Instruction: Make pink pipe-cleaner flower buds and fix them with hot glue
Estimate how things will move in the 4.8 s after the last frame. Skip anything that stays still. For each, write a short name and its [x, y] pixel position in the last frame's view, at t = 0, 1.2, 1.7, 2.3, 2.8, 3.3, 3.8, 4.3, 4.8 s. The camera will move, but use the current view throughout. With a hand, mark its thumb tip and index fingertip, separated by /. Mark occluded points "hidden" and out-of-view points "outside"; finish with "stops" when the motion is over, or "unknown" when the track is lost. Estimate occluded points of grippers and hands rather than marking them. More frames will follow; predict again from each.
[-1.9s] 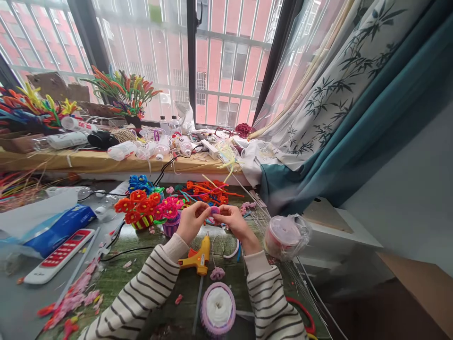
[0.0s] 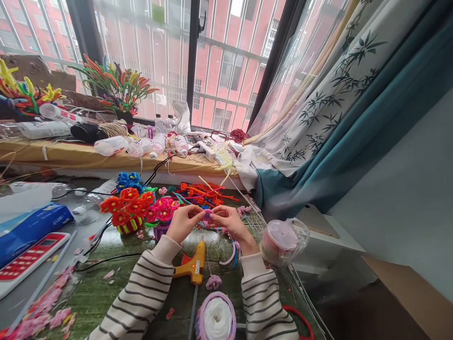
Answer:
yellow hot glue gun: [197, 263] [197, 264] [200, 247] [184, 229] [181, 228] stops
left hand: [209, 213]/[206, 217] [175, 275]/[187, 256] [182, 259]/[191, 247] [188, 239]/[188, 239] [186, 236]/[187, 241] [186, 237]/[186, 244] [185, 239]/[179, 251] [184, 238]/[178, 250] [183, 238]/[176, 249]
right hand: [209, 216]/[211, 216] [215, 217]/[217, 220] stops

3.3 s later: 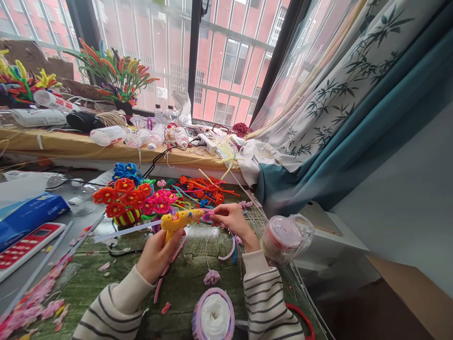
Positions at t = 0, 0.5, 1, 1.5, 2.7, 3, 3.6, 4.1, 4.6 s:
pink and purple pipe-cleaner coil: [208, 216] [208, 216] [208, 216] [210, 215] [219, 209] [216, 210] [213, 211] [213, 208] [219, 205]
yellow hot glue gun: [178, 220] [179, 221] [177, 220] [177, 220] [191, 242] [196, 245] stops
left hand: [183, 231]/[183, 238] [182, 232]/[176, 245] [181, 232]/[175, 244] [180, 232]/[173, 243] [180, 250]/[184, 242] [178, 252]/[190, 240] [203, 207]/[202, 209] [205, 205]/[203, 208] [202, 202]/[201, 207]
right hand: [207, 217]/[211, 219] [208, 218]/[212, 219] [208, 217]/[211, 219] [211, 216]/[213, 217] [221, 211]/[222, 212] [217, 212]/[218, 213] [214, 214]/[214, 213] [215, 214]/[217, 211] [221, 210]/[223, 210]

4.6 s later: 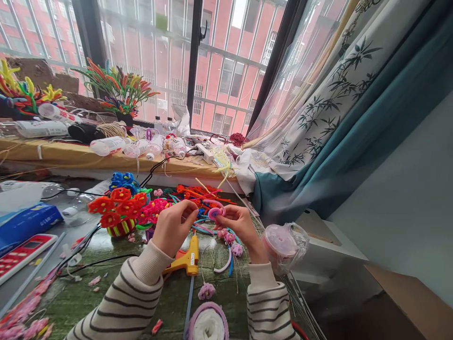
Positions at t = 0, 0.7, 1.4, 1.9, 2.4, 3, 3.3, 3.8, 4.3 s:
pink and purple pipe-cleaner coil: [214, 214] [208, 221] [211, 218] [211, 216] [209, 216] [205, 219] [205, 220] stops
left hand: [198, 211]/[197, 216] [201, 213]/[199, 218] [207, 216]/[204, 220] [208, 218]/[202, 219] [209, 219]/[201, 220] [206, 219]/[200, 222] [206, 221]/[199, 225] stops
right hand: [216, 219]/[219, 219] [209, 226]/[212, 225] [211, 223]/[215, 221] [212, 223]/[212, 220] [209, 225]/[210, 221] [208, 223]/[207, 221] [205, 226]/[206, 225] [208, 226]/[209, 224] [205, 227]/[206, 227]

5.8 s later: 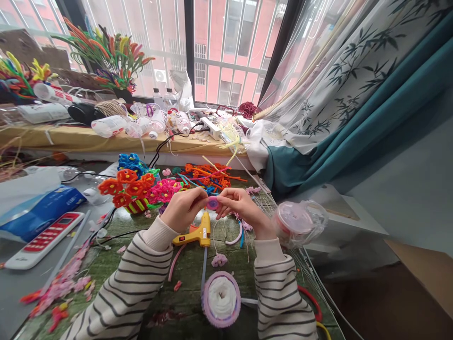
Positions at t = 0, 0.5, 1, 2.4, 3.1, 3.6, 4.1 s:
right hand: [217, 199]/[218, 204] [214, 205]/[218, 204] [220, 196]/[218, 197] [217, 199]/[219, 201] [214, 204]/[216, 208] [214, 206]/[217, 207] [213, 210]/[217, 212]

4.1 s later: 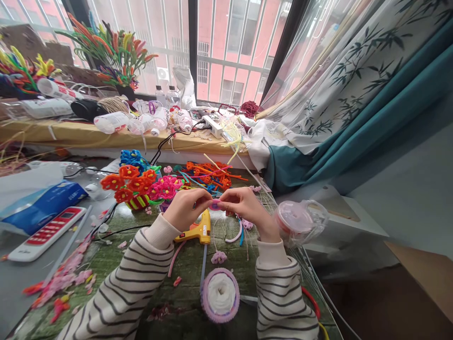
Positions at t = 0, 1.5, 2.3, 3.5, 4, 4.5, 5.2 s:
pink and purple pipe-cleaner coil: [215, 204] [223, 199] [219, 202] [220, 200] [222, 199] [218, 202] [222, 200]
yellow hot glue gun: [204, 228] [184, 211] stops
left hand: [214, 201]/[211, 205] [183, 223]/[190, 222] [183, 224]/[186, 228] [183, 222]/[180, 233] [183, 222]/[181, 232] [184, 221]/[179, 234] [183, 221]/[179, 234]
right hand: [214, 207]/[218, 209] [224, 200]/[225, 201] [219, 203]/[221, 204] [222, 202]/[222, 202] [225, 200]/[224, 200] [220, 202]/[221, 204] [224, 200]/[223, 200]

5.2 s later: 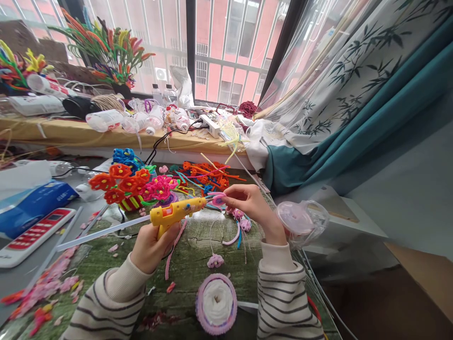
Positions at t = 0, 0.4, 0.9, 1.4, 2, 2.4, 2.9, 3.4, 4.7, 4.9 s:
pink and purple pipe-cleaner coil: [218, 200] [220, 199] [220, 199] [211, 201] [210, 200] [211, 199] [212, 197] [212, 195] [210, 193] [210, 192]
yellow hot glue gun: [174, 212] [177, 212] [201, 242] stops
left hand: [177, 223]/[173, 237] [179, 225]/[178, 233] [184, 246]/[194, 235] [203, 191]/[204, 193] [203, 195]/[201, 200] [203, 194]/[202, 200] [208, 195]/[205, 198] [208, 194]/[206, 196] [204, 190]/[203, 192] [203, 190]/[203, 192]
right hand: [221, 201]/[220, 201] [223, 200]/[222, 200] [220, 201]/[223, 202] [211, 205]/[215, 206] [213, 202]/[214, 202] [214, 201]/[217, 200] [216, 199]/[218, 199] [216, 199]/[217, 198] stops

